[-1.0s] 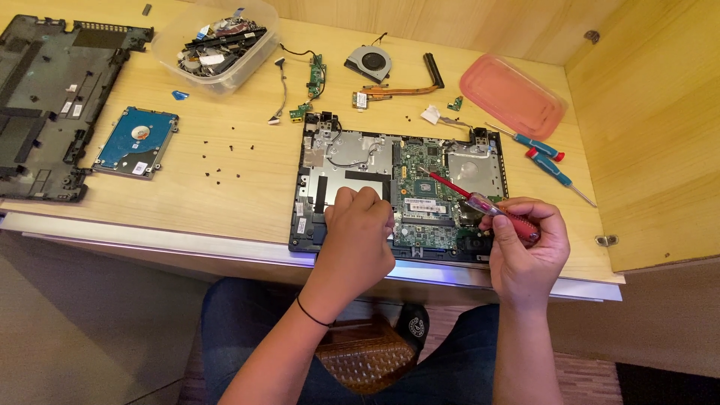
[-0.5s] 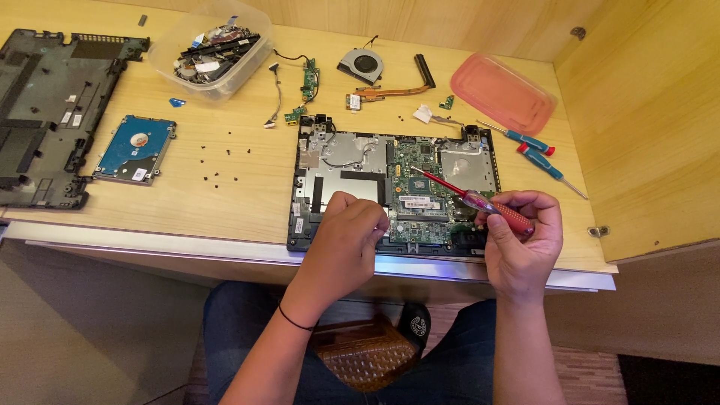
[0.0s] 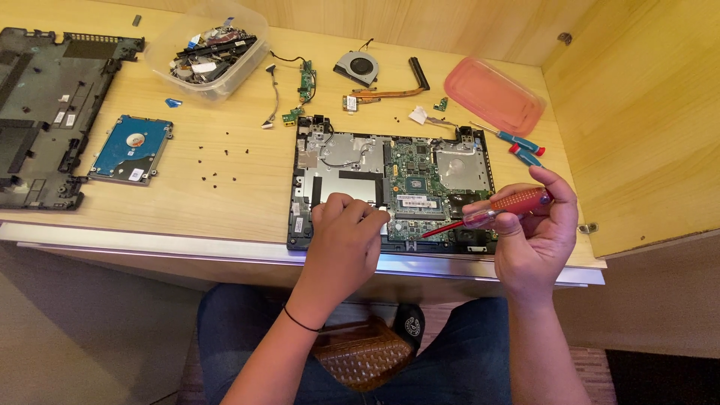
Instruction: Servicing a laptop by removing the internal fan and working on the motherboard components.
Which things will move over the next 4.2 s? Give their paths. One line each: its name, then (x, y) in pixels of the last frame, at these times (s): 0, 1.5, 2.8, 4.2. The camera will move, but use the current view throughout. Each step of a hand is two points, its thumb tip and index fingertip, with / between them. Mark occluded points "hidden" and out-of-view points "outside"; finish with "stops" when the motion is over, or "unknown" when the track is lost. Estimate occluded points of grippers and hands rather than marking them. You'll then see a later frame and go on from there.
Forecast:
red-handled screwdriver: (488, 214) (511, 213) (502, 210) (500, 192)
left hand: (376, 232)/(389, 218) (393, 241)/(382, 222) (393, 241)/(383, 225) (478, 210)/(481, 220)
right hand: (502, 213)/(536, 174) (513, 213)/(547, 182) (491, 215)/(526, 208) (544, 216)/(482, 214)

